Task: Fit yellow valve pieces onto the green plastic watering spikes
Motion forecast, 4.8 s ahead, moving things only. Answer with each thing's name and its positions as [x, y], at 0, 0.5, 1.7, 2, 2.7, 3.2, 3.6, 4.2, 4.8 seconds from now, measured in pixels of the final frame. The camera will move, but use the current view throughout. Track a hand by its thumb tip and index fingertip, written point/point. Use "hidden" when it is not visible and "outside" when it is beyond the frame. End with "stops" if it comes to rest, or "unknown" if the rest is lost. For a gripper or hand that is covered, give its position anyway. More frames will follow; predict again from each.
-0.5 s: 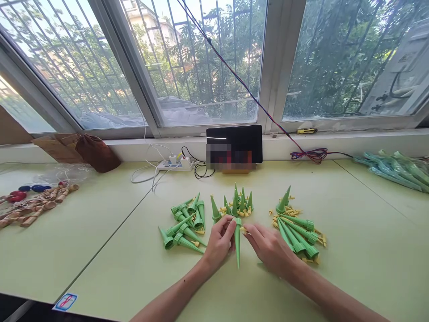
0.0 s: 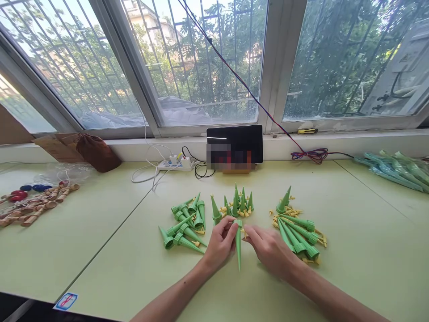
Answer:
left hand: [240, 223]/[239, 229] [241, 226]/[241, 230] [242, 227]/[241, 230] [243, 232]/[242, 235] [242, 226]/[240, 231] [241, 226]/[240, 230] [242, 228]/[241, 230] [241, 226]/[241, 229] [238, 221]/[239, 228]
right hand: [246, 237]/[242, 233] [247, 238]/[250, 247] [251, 232]/[247, 234] [251, 231]/[248, 235] [249, 233]/[243, 227] [249, 234]/[243, 231] [247, 235]/[248, 243] [247, 234]/[251, 244] [248, 235]/[242, 230]

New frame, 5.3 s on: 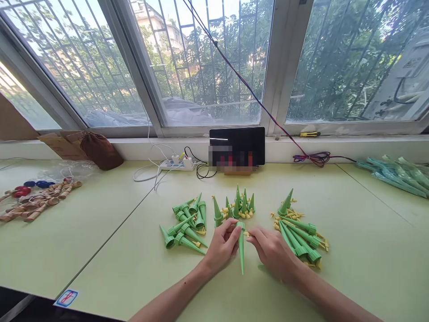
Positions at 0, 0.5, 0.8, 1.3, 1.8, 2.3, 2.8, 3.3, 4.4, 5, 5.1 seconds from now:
right hand: [249, 238]/[249, 242] [251, 234]/[255, 248] [252, 232]/[249, 238] [250, 235]/[243, 232] [249, 235]/[248, 239] [249, 238]/[252, 248] [248, 238]/[251, 249] [250, 235]/[243, 232] [249, 239]/[246, 240] [251, 234]/[254, 245] [251, 233]/[250, 238]

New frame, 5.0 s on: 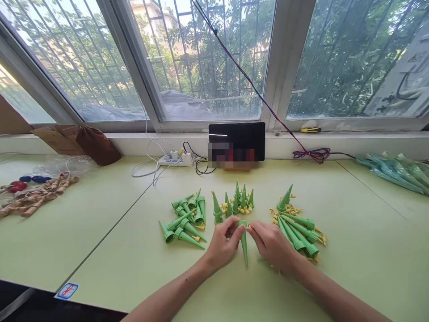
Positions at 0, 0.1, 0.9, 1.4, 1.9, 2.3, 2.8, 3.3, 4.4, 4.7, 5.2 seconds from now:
green plastic watering spike: [244, 241] [244, 240] [243, 239] [244, 238] [242, 240] [242, 240] [241, 241] [236, 241] [235, 246] stops
left hand: [244, 226]/[243, 229] [243, 222]/[242, 227] [244, 220]/[242, 226] [244, 224]/[243, 224] [245, 225]/[246, 224] [245, 225]/[246, 224] [245, 225]/[246, 225] [244, 225]/[244, 221] [239, 224]/[240, 227] [246, 239]/[248, 245] [245, 240]/[248, 244]
right hand: [250, 229]/[253, 240] [250, 228]/[249, 232] [252, 230]/[245, 228] [251, 229]/[252, 241] [249, 227]/[254, 242] [248, 226]/[254, 242] [248, 226]/[254, 242] [247, 225]/[253, 239] [255, 221]/[248, 218] [252, 231]/[235, 217] [251, 233]/[237, 225]

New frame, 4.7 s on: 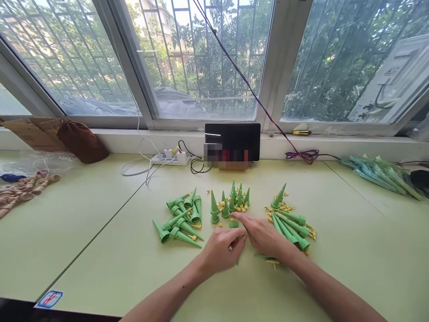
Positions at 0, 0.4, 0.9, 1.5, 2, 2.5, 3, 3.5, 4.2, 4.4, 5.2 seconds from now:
left hand: [242, 237]/[244, 243] [242, 238]/[244, 242] [241, 237]/[243, 244] [241, 236]/[244, 243] [240, 235]/[243, 240] [240, 232]/[242, 237] [241, 229]/[242, 237] [238, 225]/[240, 235] [236, 221]/[237, 228] [239, 224]/[238, 223] [240, 230]/[234, 238]
right hand: [248, 229]/[231, 216] [246, 231]/[233, 223] [245, 230]/[241, 234] [249, 226]/[247, 231] [249, 223]/[245, 225] [246, 227]/[241, 231] [247, 227]/[245, 232] [247, 228]/[241, 230] [248, 226]/[244, 228] stops

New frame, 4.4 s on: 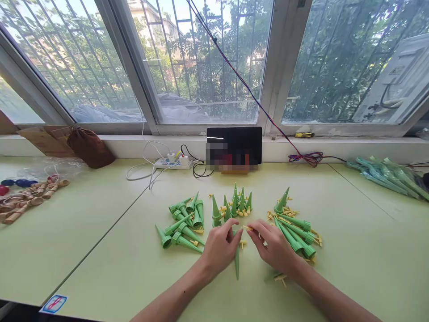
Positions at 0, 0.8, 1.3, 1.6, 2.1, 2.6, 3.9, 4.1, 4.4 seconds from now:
green plastic watering spike: [237, 250] [237, 249] [237, 238] stops
left hand: [242, 229]/[241, 227] [242, 235]/[237, 243] [240, 227]/[238, 226] stops
right hand: [251, 232]/[247, 233] [252, 230]/[248, 230] [254, 230]/[252, 236] [254, 232]/[253, 239] [255, 231]/[254, 239] [250, 234]/[246, 232] [250, 231]/[249, 236] stops

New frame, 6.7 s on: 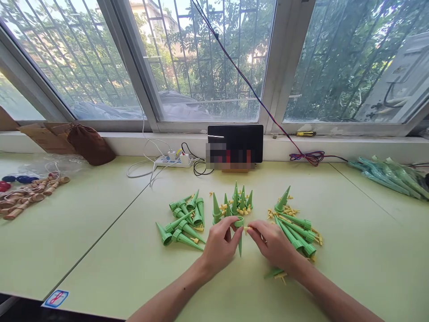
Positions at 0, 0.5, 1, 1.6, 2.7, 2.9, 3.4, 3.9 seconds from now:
left hand: [241, 228]/[241, 223] [241, 228]/[241, 224] [242, 228]/[241, 224] [242, 229]/[241, 224] [242, 230]/[243, 225] [244, 232]/[243, 225] [247, 240]/[245, 224] [247, 237]/[244, 223]
right hand: [250, 230]/[248, 232] [250, 229]/[248, 233] [250, 231]/[247, 233] [250, 230]/[248, 233] [252, 227]/[256, 242] [252, 226]/[257, 242] [253, 225]/[257, 242] [250, 227]/[254, 239]

